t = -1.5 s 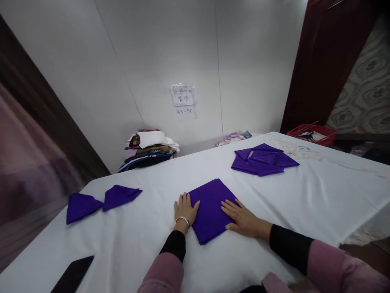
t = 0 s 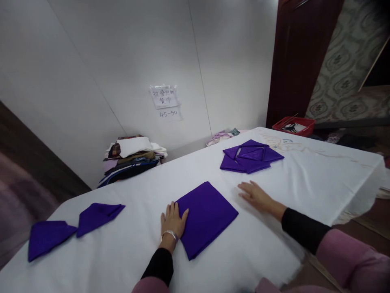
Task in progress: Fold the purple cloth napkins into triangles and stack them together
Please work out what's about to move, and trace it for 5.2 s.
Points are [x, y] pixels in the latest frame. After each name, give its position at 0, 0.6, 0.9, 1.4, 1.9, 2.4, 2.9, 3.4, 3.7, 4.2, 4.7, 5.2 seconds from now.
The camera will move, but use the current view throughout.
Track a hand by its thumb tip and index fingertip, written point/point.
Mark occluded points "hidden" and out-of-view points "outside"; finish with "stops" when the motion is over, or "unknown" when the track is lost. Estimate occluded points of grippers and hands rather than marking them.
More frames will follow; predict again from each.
left hand: [186, 210]/[176, 203] [183, 214]/[175, 205] [183, 215]/[174, 206] [181, 216]/[174, 206] [181, 216]/[176, 206] [182, 213]/[175, 204] [183, 212]/[176, 204] [183, 213]/[176, 204] [182, 215]/[175, 205] [180, 216]/[175, 206] [182, 213]/[176, 204] [183, 212]/[176, 204]
right hand: [241, 194]/[237, 186] [245, 156]/[246, 153] [245, 158]/[248, 155] [244, 158]/[247, 155] [244, 156]/[245, 152] [198, 225]/[189, 207] [203, 223]/[196, 209] [231, 166]/[232, 160] [233, 159]/[236, 156] [234, 159]/[237, 155] [215, 179]/[213, 170] [201, 222]/[196, 204]

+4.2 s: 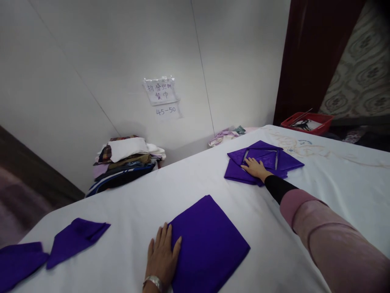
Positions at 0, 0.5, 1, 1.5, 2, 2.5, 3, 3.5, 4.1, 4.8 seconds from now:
left hand: [176, 242]/[170, 227] [178, 239]/[171, 225] [178, 238]/[171, 225] [180, 238]/[172, 225] [183, 239]/[174, 226] [182, 273]/[176, 248] outside outside outside outside
right hand: [242, 166]/[244, 160] [219, 197]/[217, 182] [201, 260]/[195, 230] [188, 252]/[186, 223] [212, 202]/[213, 191] [239, 269]/[228, 240] outside/[219, 272] outside [171, 225]/[171, 211] [214, 212]/[214, 211]

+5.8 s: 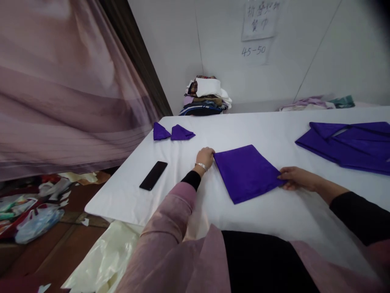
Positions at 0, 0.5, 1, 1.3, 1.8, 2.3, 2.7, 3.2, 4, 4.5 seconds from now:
left hand: [212, 155]/[216, 155] [219, 178]/[216, 183] [227, 191]/[224, 197] [226, 192]/[220, 194] [234, 187]/[230, 175] [224, 167]/[224, 156] [228, 164]/[222, 156] [240, 171]/[236, 162] [277, 201]/[269, 188] [259, 201]/[262, 201]
right hand: [276, 178]/[279, 178] [281, 182]/[283, 184] [259, 198]/[253, 196] [272, 189]/[267, 185] [274, 180]/[271, 174] [216, 167]/[216, 155] [240, 158]/[240, 151] [283, 170]/[281, 167] [276, 184]/[272, 175] [288, 199]/[277, 183]

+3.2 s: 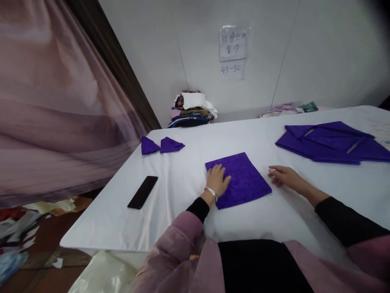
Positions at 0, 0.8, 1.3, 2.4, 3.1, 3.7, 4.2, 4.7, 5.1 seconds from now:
left hand: [230, 176]/[226, 168] [267, 201]/[259, 189] [251, 202]/[253, 203] [213, 205]/[209, 190] [208, 208]/[208, 195] [207, 211]/[209, 208] [212, 197]/[213, 190] [239, 185]/[228, 172] [243, 184]/[230, 168]
right hand: [269, 170]/[267, 168] [264, 184]/[260, 176] [275, 197]/[264, 182] [231, 169]/[228, 163] [230, 168]/[227, 162] [230, 169]/[227, 162] [229, 169]/[227, 162] stops

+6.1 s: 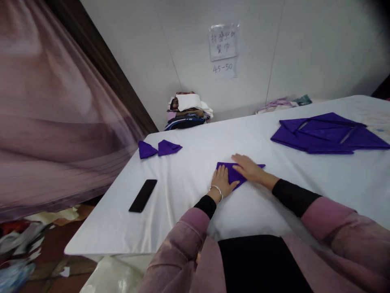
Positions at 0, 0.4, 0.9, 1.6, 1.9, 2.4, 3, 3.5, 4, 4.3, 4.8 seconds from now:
purple cloth napkin: [233, 174] [233, 174] [231, 178] [230, 177] [230, 177] [230, 177] [236, 185] [234, 179] [236, 171] stops
left hand: [239, 181]/[227, 167] [208, 185]/[208, 180] [217, 209]/[217, 208] [235, 180]/[226, 165] [234, 179]/[224, 165] [235, 178]/[225, 167] [220, 180]/[222, 177] [214, 191]/[221, 181] [220, 176]/[217, 184] stops
right hand: [235, 166]/[230, 157] [226, 181]/[222, 169] unknown

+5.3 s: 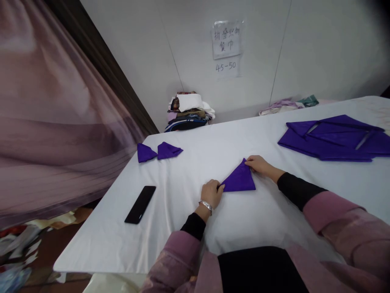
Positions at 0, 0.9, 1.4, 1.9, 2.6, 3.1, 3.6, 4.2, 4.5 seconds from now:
purple cloth napkin: [240, 180] [240, 178] [239, 178] [240, 178] [243, 177] [244, 172] stops
left hand: [223, 185]/[221, 189] [218, 186]/[219, 186] [218, 186]/[219, 188] [219, 186]/[219, 190] [247, 188]/[243, 173] [249, 189]/[242, 174] [249, 190]/[244, 172] unknown
right hand: [245, 164]/[246, 166] [245, 161]/[246, 164] [244, 161]/[246, 163] [245, 161]/[246, 163] [245, 160]/[246, 163] [244, 157]/[241, 155] [227, 179]/[222, 168] [233, 157]/[231, 151] [224, 178]/[220, 167]

